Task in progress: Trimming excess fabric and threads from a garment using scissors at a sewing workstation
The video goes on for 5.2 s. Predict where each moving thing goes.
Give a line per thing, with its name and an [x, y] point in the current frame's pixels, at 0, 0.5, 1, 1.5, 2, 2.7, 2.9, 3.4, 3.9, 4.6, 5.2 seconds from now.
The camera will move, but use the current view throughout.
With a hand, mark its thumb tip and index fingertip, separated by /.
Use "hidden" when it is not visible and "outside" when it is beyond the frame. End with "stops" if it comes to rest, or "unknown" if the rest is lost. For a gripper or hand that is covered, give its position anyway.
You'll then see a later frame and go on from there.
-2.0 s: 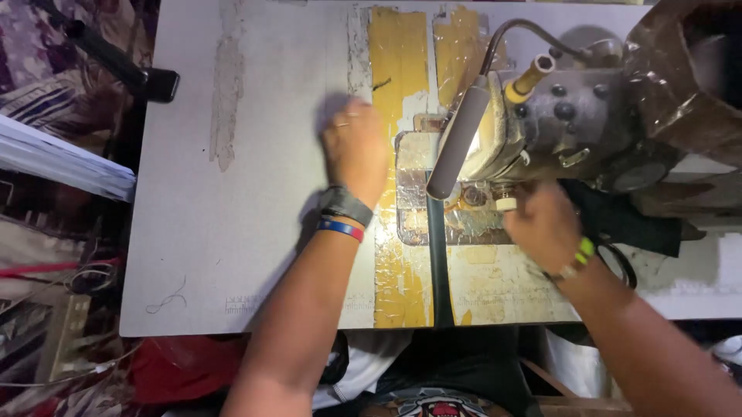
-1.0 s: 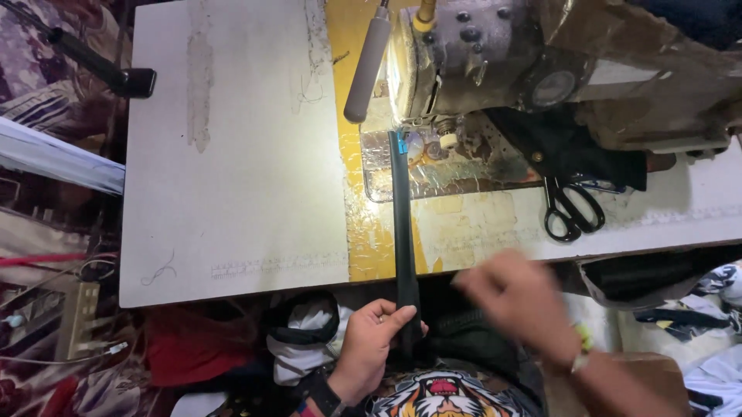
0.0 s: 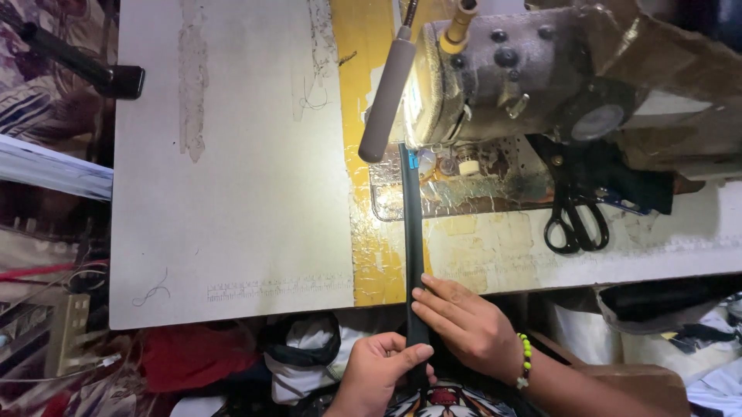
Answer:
black fabric strip: [415, 264] [413, 249] [413, 238] [417, 231] [414, 212] [413, 190] [411, 193] [410, 192] [409, 190] [410, 196] [417, 211]
left hand: [431, 347]/[425, 359] [420, 326]/[427, 330] [421, 309]/[423, 322] [429, 321]/[423, 334] [419, 321]/[416, 315] [418, 289]/[428, 300] [415, 305]/[420, 319] [418, 316]/[418, 327] [420, 330]/[418, 339] [424, 338]/[415, 357] [433, 340]/[434, 361]
right hand: [434, 328]/[415, 305] [410, 260]/[409, 256] [423, 198]/[408, 201] [439, 291]/[425, 272] [424, 284]/[412, 274] [423, 200]/[407, 198] [436, 228]/[424, 213] [414, 292]/[434, 295] [413, 302]/[433, 302] [424, 299]/[434, 301] [465, 340]/[464, 331]

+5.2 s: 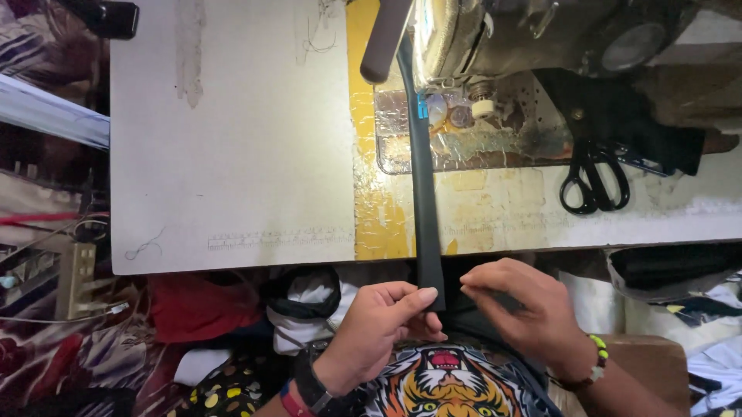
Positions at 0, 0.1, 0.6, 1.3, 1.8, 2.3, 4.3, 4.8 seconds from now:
black fabric strip: [422, 162] [421, 160] [419, 145] [413, 131] [415, 119] [416, 93] outside [278, 21]
left hand: [433, 292]/[433, 312] [433, 293]/[433, 311] [417, 266]/[404, 279] [420, 208]/[414, 169] [421, 207]/[415, 170] [410, 197]/[419, 171] [407, 84]/[413, 51] [255, 92]/[229, 81]
right hand: [465, 292]/[464, 283] [464, 306]/[456, 296] [437, 304]/[428, 301] [431, 319]/[416, 309] [430, 275]/[417, 269] [417, 203]/[413, 194] unknown

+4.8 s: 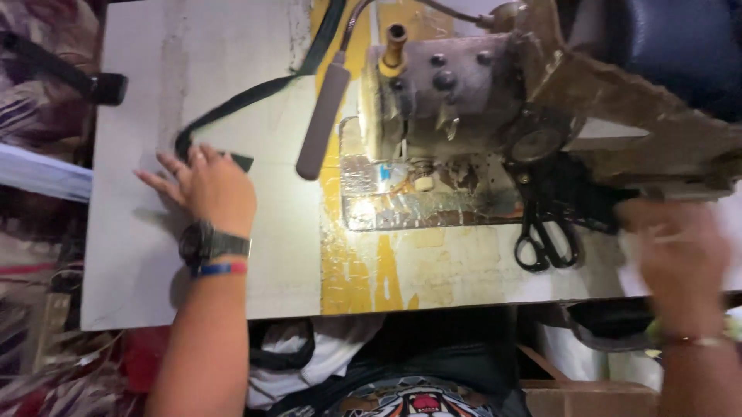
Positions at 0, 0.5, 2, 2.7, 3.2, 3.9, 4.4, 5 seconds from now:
black fabric strip: [255, 93] [198, 145] outside [225, 356] [374, 320] [375, 325] [391, 336] [317, 248]
small blue thread snips: hidden [382, 270] [621, 247] stops
left hand: [232, 154]/[208, 144] [238, 242]/[235, 247] [162, 406]/outside outside [372, 348]/[368, 330] [380, 325]/[375, 315] [331, 388]/[314, 383] [263, 287]/[263, 275]
right hand: [608, 227]/[612, 208] [390, 280]/[398, 278] outside/[398, 325] [496, 328]/[490, 332] [404, 323]/[397, 310] [406, 322]/[385, 322] [484, 307]/[477, 311] [382, 193]/[409, 185]

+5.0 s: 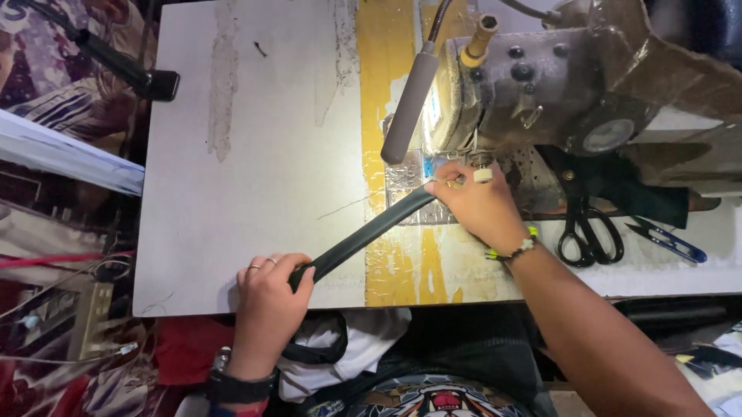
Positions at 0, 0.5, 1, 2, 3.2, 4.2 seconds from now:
black fabric strip: [365, 235] [369, 236] [367, 235] [349, 246] [342, 251] [339, 245]
left hand: [312, 272]/[311, 260] [430, 207]/[429, 201] [428, 206]/[428, 202] [434, 191]/[433, 184] [428, 199]/[428, 190] [424, 205]/[421, 203]
right hand: [432, 182]/[455, 176] [454, 189]/[452, 184] [444, 196]/[438, 194] [449, 184]/[438, 186] [449, 188]/[438, 186] [675, 224]/[728, 188]

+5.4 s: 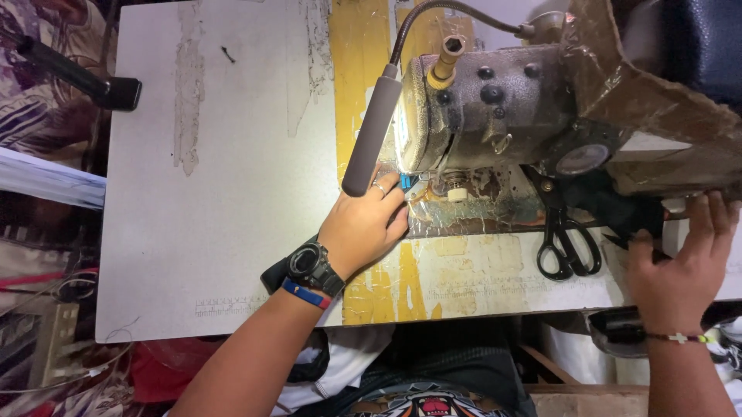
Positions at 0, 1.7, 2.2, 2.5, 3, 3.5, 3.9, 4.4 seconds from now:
black fabric strip: [304, 249] [285, 251] [366, 204] [283, 269] [308, 256] [310, 244] stops
small blue thread snips: [628, 246] [628, 246] [628, 246] [628, 246] [636, 265] [640, 260] [344, 248] [322, 192]
left hand: [404, 208]/[399, 201] [396, 195]/[393, 196] [366, 114]/[383, 126] [319, 141]/[318, 147] [296, 180]/[297, 174] [283, 171]/[288, 176] [289, 168]/[286, 171] [288, 165]/[283, 172]

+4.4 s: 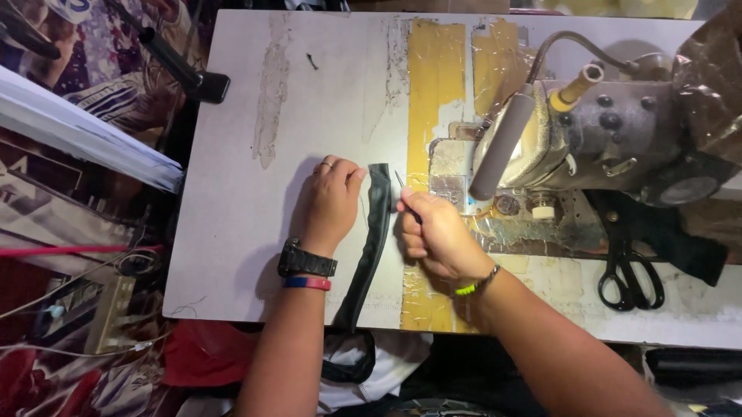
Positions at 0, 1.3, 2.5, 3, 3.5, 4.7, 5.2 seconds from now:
black fabric strip: [371, 246] [493, 399] [498, 286] [528, 262] [684, 385] [487, 241] [594, 343]
small blue thread snips: [408, 199] outside [548, 368] [525, 345] [571, 400] [527, 384] hidden
left hand: [364, 171]/[354, 177] [514, 411]/[480, 382] [587, 315]/[563, 264] [671, 267]/[693, 235] [689, 309]/[731, 246] [696, 252]/[680, 212] [618, 254]/[628, 201]
right hand: [407, 186]/[398, 205] outside [484, 329]/[494, 325] [470, 314]/[474, 306] [474, 359]/[509, 323] [466, 327]/[471, 319] unknown

